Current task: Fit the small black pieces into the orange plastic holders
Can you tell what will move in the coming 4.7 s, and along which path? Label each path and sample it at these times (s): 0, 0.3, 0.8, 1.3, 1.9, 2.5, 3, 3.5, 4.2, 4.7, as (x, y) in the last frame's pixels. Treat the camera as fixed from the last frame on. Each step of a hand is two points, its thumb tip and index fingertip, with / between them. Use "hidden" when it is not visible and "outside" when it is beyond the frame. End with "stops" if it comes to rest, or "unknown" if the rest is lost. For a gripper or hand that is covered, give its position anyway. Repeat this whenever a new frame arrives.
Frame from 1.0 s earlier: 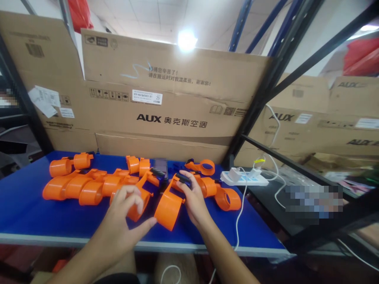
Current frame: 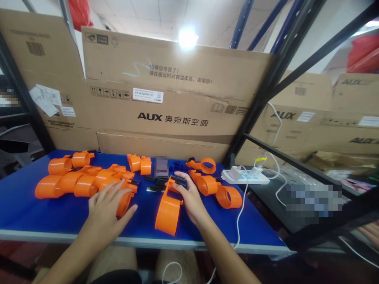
orange plastic tape holder: (169, 210) (170, 197) (160, 192) (161, 194) (160, 196) (149, 191) (154, 197) (161, 209) (162, 213) (163, 213)
black roller: (180, 181) (171, 167) (163, 164) (161, 167) (162, 167) (162, 167) (161, 168) (172, 176) (175, 179) (175, 179)
translucent blue plate: hidden hidden hidden hidden (163, 174) (175, 179) (180, 184) hidden hidden hidden
left hand: (133, 204)/(132, 190) (161, 175)/(162, 168) (161, 166)/(160, 163) (161, 168)/(158, 173) (162, 168)/(161, 170) (150, 162)/(155, 168) (156, 165)/(159, 173) (169, 176)/(168, 181) (173, 180)/(173, 184) (173, 180)/(172, 184)
right hand: (174, 182)/(176, 172) (169, 172)/(169, 161) (166, 172)/(167, 168) (167, 176)/(166, 175) (169, 178)/(168, 184) (180, 169)/(178, 162) (189, 179)/(186, 174) (182, 188)/(185, 179) (180, 185)/(185, 176) (184, 184)/(186, 172)

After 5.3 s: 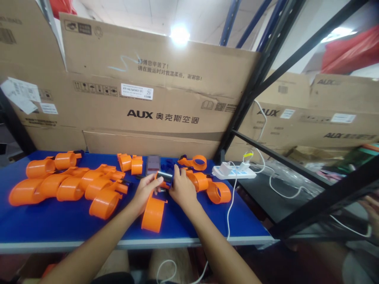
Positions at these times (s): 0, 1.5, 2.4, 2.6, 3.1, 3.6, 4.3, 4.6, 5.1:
orange plastic tape holder: (153, 211) (157, 200) (149, 198) (150, 199) (153, 201) (151, 204) stops
black roller: (165, 175) (153, 168) hidden hidden hidden hidden (153, 172) stops
small dark blue clip: hidden (163, 173) (155, 170) (155, 171) (159, 174) (162, 178) (174, 158) (175, 162) hidden
left hand: (163, 178)/(163, 180) (155, 171)/(154, 173) (152, 169)/(150, 179) (152, 166)/(152, 171) (157, 168)/(158, 176) (154, 170)/(152, 179) (155, 170)/(156, 177) (154, 170)/(156, 179) (152, 169)/(152, 175)
right hand: (173, 183)/(175, 166) (161, 176)/(159, 166) (160, 178)/(156, 169) (161, 178)/(156, 168) (161, 182)/(158, 170) (159, 180)/(158, 173) (173, 159)/(173, 162) (177, 158)/(179, 159) (154, 175)/(151, 170)

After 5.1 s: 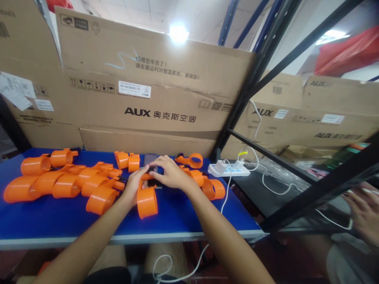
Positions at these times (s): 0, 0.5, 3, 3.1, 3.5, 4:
orange plastic tape holder: (147, 199) (141, 203) (156, 194) (149, 199) (133, 203) hidden
orange plastic tape holder: (102, 199) (102, 199) (102, 199) (102, 197) (87, 205) (97, 203)
black roller: (123, 180) (123, 180) (123, 180) (121, 180) (115, 178) (131, 164)
left hand: (150, 166)/(149, 173) (141, 168)/(143, 174) (120, 200)/(119, 181) (112, 198)/(111, 183) (100, 206)/(98, 189) (114, 209)/(108, 197)
right hand: (152, 172)/(149, 168) (157, 176)/(159, 174) (155, 205)/(154, 184) (147, 207)/(147, 189) (130, 208)/(131, 191) (119, 210)/(116, 191)

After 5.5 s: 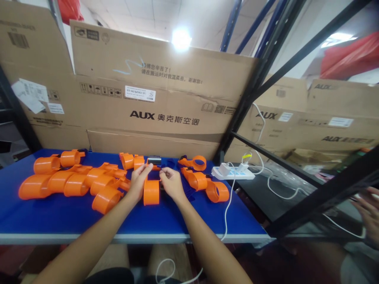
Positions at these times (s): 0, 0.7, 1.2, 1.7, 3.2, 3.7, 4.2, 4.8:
orange plastic tape holder: (152, 189) (152, 192) (142, 190) hidden (152, 199) (152, 198) (153, 199) (152, 202)
black roller: (154, 161) (156, 162) (148, 160) hidden (154, 168) hidden hidden (152, 171)
translucent blue plate: hidden (157, 171) (156, 174) (173, 177) hidden hidden hidden hidden
left hand: (152, 165)/(151, 169) (154, 167)/(153, 169) (142, 160)/(148, 168) unknown
right hand: (161, 171)/(160, 175) (163, 174)/(165, 180) (163, 173)/(161, 167) (180, 174)/(179, 163) (161, 176)/(159, 166) (162, 179)/(158, 166) (162, 181)/(158, 169) (160, 178)/(158, 171)

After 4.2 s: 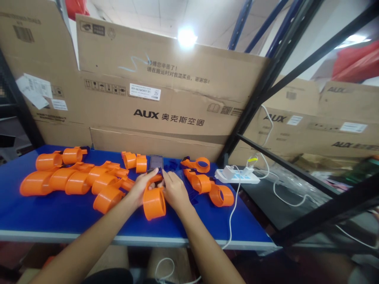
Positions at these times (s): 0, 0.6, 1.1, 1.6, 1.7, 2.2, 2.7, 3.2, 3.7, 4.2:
orange plastic tape holder: (155, 200) (154, 204) (155, 206) (152, 206) (153, 205) (154, 204) (155, 203) (148, 198) (145, 205) (147, 206)
black roller: hidden (155, 172) (155, 173) (157, 173) (156, 172) (155, 172) (157, 171) (164, 173) (159, 177) hidden
small dark blue clip: hidden (167, 180) (166, 180) (170, 178) (175, 172) (178, 159) hidden hidden hidden hidden
left hand: (158, 168)/(156, 178) (160, 172)/(157, 176) (161, 173)/(157, 178) (162, 173)/(158, 177) (161, 172)/(159, 176) (161, 173)/(159, 174) (160, 171)/(159, 172) (148, 163)/(151, 169) (147, 169)/(148, 174) (148, 170)/(148, 176)
right hand: (164, 182)/(160, 169) (163, 179)/(161, 171) (164, 179)/(161, 178) (169, 176)/(165, 178) (172, 172)/(169, 173) (180, 159)/(177, 156) (165, 167)/(163, 165) (167, 173)/(166, 171) (160, 179)/(161, 176) (154, 176)/(155, 175)

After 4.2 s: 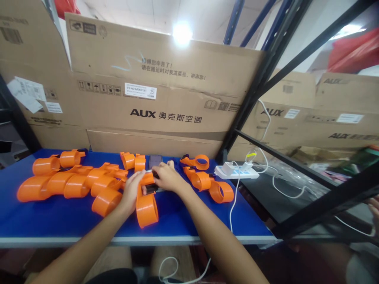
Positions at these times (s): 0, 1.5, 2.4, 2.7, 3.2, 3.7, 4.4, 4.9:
orange plastic tape holder: (147, 206) (146, 207) (143, 207) (152, 200) (163, 164) (150, 159) (144, 159) (141, 158)
orange plastic tape holder: (46, 166) (46, 166) (46, 166) (46, 166) (46, 166) (55, 153) (66, 137) (98, 138)
orange plastic tape holder: (71, 159) (71, 159) (71, 159) (71, 159) hidden hidden (81, 135) (115, 134)
left hand: (147, 170)/(147, 176) (150, 169)/(151, 177) (144, 167)/(152, 173) (137, 163)/(149, 170) (102, 139)/(95, 134) unknown
right hand: (153, 175)/(154, 175) (160, 170)/(160, 173) (167, 180)/(165, 180) (154, 223)/(150, 182) (164, 161)/(161, 152) (149, 152)/(148, 151) (143, 153)/(141, 153) (140, 154)/(140, 152)

